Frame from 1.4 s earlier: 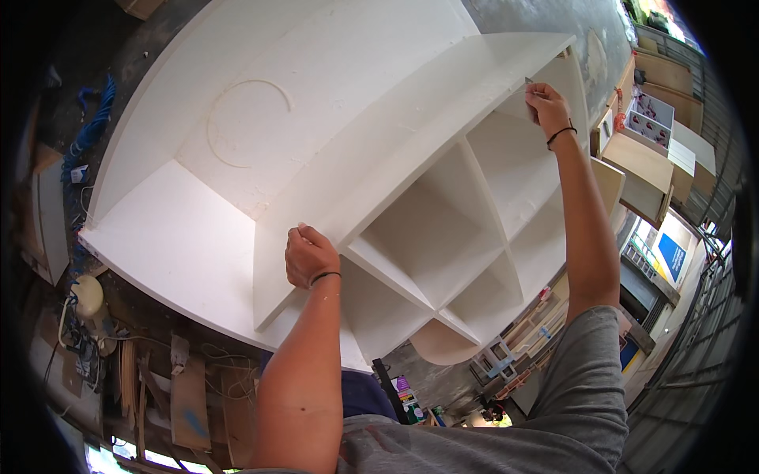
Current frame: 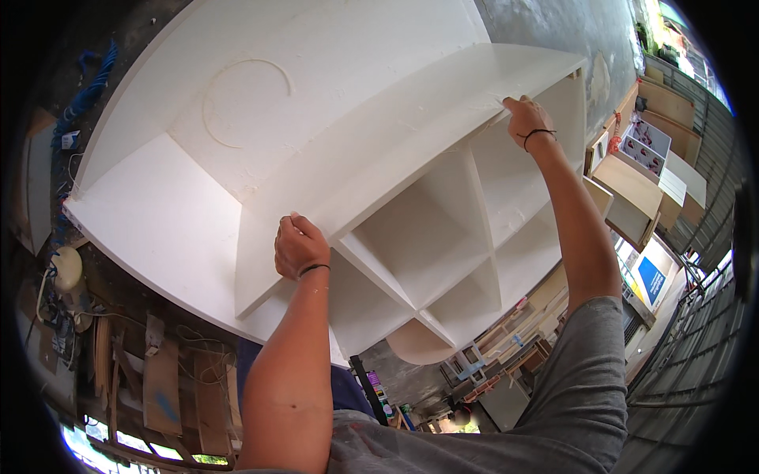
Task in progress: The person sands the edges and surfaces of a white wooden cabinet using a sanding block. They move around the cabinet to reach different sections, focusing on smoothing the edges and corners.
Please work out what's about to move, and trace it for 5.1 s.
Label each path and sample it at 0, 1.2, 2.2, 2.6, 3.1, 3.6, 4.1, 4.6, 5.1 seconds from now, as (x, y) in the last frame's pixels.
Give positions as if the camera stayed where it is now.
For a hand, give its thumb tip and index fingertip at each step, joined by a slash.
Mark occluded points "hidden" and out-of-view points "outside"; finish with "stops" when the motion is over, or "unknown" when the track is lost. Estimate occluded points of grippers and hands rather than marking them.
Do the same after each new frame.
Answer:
small metal scraper blade: (503, 103) hidden (488, 107) (468, 118) (441, 134) (412, 151) (379, 194) (344, 240) (312, 285)
left hand: (292, 214)/(298, 227) (296, 216)/(302, 228) (296, 216)/(301, 223) (290, 210)/(293, 208) (146, 242)/(142, 250) (152, 241)/(147, 253) (152, 241)/(148, 251) (150, 241)/(143, 253) (156, 231)/(120, 238)
right hand: (508, 117)/(496, 107) (449, 160)/(429, 151) (503, 118)/(491, 108) (392, 188)/(374, 170) (364, 213)/(350, 197) (423, 164)/(413, 151) (430, 162)/(422, 151) (366, 205)/(361, 190) (319, 289)/(308, 270)

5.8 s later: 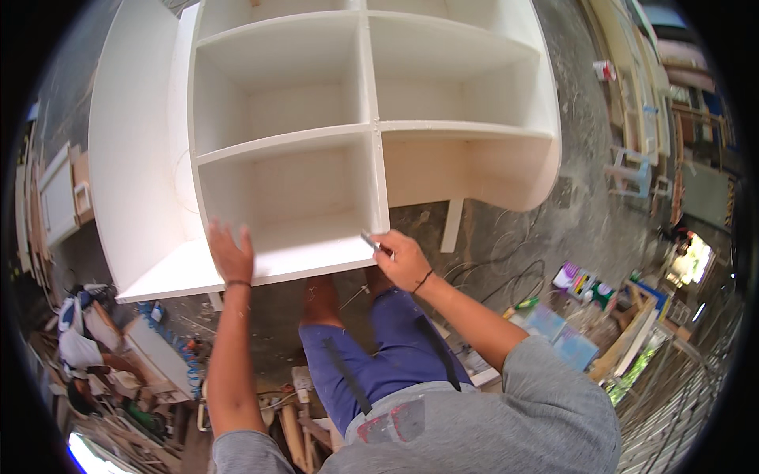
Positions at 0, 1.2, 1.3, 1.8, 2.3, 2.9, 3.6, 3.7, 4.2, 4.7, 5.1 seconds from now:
small metal scraper blade: (372, 243) (360, 223) (358, 219) (353, 220) (352, 228) (348, 233) (368, 233) (370, 231) (362, 224) (319, 211) (284, 201)
left hand: (245, 230)/(226, 224) (201, 156)/(197, 147) (211, 176)/(202, 161) (302, 274)/(301, 271) (197, 161)/(202, 161) (192, 145)/(190, 141) (201, 102)/(202, 99) (201, 94)/(203, 92) (131, 156)/(112, 152) (113, 195)/(102, 193) (115, 198)/(106, 196)
right hand: (378, 253)/(371, 239) (359, 228)/(359, 218) (358, 227)/(359, 217) (355, 228)/(356, 219) (351, 233)/(350, 222) (349, 237)/(347, 227) (367, 242)/(368, 232) (368, 241)/(368, 232) (357, 228)/(357, 217) (215, 34)/(211, 39) (212, 51)/(213, 52)

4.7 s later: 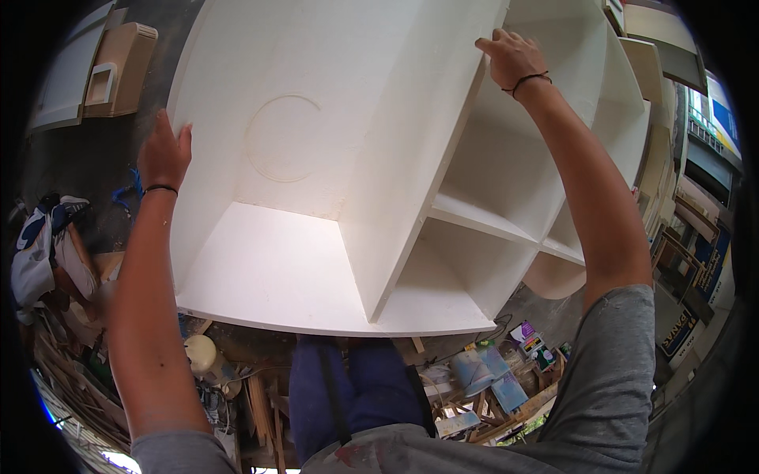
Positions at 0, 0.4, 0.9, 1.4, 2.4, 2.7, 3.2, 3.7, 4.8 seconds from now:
small metal scraper blade: (470, 280) (457, 268) (437, 246) (491, 337) hidden hidden hidden hidden (471, 321)
left hand: (184, 123)/(164, 110) (188, 131)/(170, 118) (179, 120)/(154, 112) (388, 266)/(401, 239) (398, 329)/(402, 327) (311, 297)/(305, 298) (286, 286)/(280, 286) stops
right hand: (496, 54)/(479, 45) (485, 70)/(475, 66) (454, 254)/(443, 243) (488, 344)/(493, 334) (438, 331)/(438, 320) (468, 326)/(466, 317) (448, 329)/(448, 315) (412, 334)/(407, 318) (468, 331)/(466, 319)

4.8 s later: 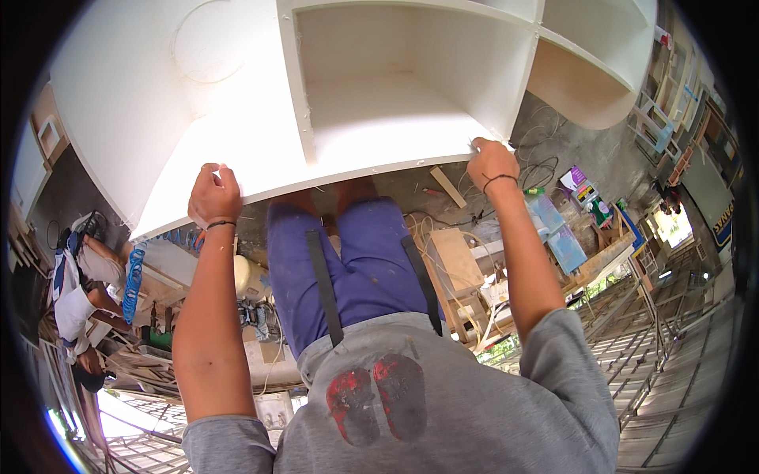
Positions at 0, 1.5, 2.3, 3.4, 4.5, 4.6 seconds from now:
small metal scraper blade: (473, 147) hidden hidden (396, 196) (452, 121) (442, 131)
left hand: (222, 166)/(220, 170) (218, 165)/(216, 169) (217, 162)/(215, 166) (342, 179)/(354, 154) (423, 149)/(440, 139) (420, 148)/(436, 138)
right hand: (470, 161)/(467, 147) (501, 157)/(500, 143) (342, 184)/(337, 168) (393, 210)/(399, 192) (436, 123)/(442, 119) (439, 134)/(446, 129)

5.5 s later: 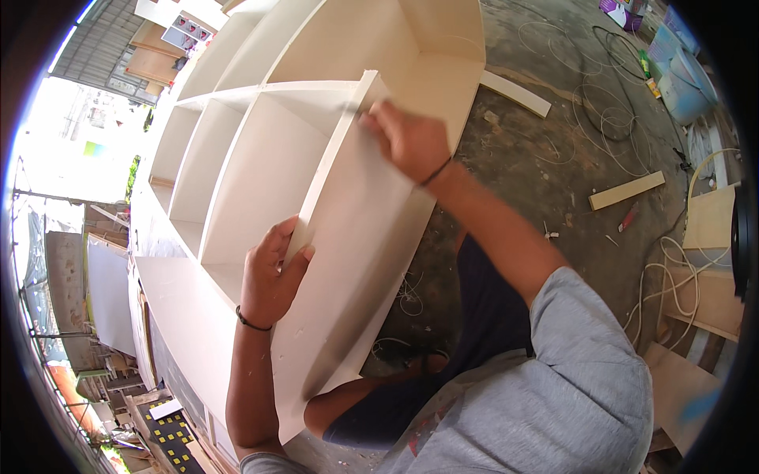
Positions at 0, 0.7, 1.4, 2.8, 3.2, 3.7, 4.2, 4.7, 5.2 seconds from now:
small metal scraper blade: (359, 110) hidden hidden (353, 109) (323, 176) (356, 115) (373, 83) (389, 56) (335, 129)
left hand: (309, 249)/(302, 221) (302, 251)/(293, 224) (301, 256)/(293, 226) (304, 257)/(297, 228) (304, 255)/(296, 225) (298, 256)/(289, 230) (295, 258)/(283, 233) stops
right hand: (366, 121)/(376, 119) (378, 117)/(380, 114) (356, 145)/(355, 136) (367, 131)/(370, 124) (344, 189)/(330, 180) (366, 125)/(366, 119) (369, 98)/(377, 101) (385, 77)/(390, 79) (355, 124)/(363, 120)

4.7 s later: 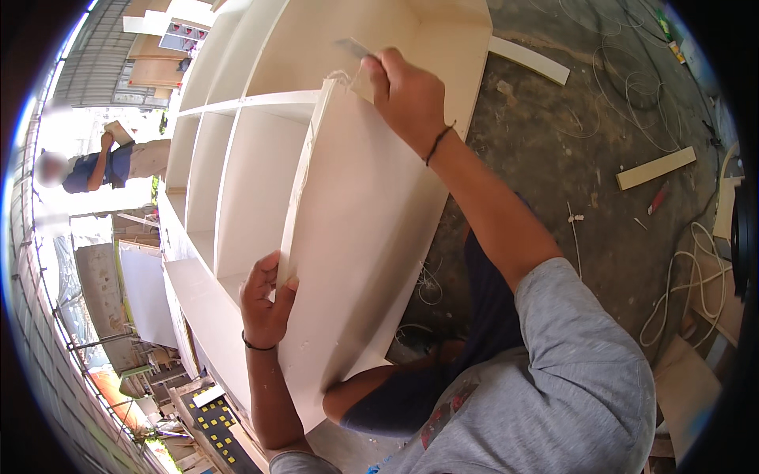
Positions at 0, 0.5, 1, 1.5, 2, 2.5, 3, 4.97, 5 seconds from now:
small metal scraper blade: (355, 51) (307, 150) (357, 63) (356, 67) (338, 99) (367, 37) (391, 48) (355, 55) (362, 52)
left hand: (294, 281)/(282, 257) (294, 282)/(281, 258) (298, 281)/(287, 257) (299, 280)/(289, 253) (300, 280)/(290, 255) (302, 277)/(292, 253) (311, 235)/(291, 204) (305, 233)/(296, 229) (305, 233)/(296, 229)
right hand: (355, 76)/(362, 77) (327, 141)/(336, 132) (361, 75)/(370, 78) (363, 78)/(375, 81) (351, 99)/(363, 98) (370, 53)/(390, 54) (403, 52)/(428, 58) (360, 77)/(374, 78) (364, 72)/(378, 74)

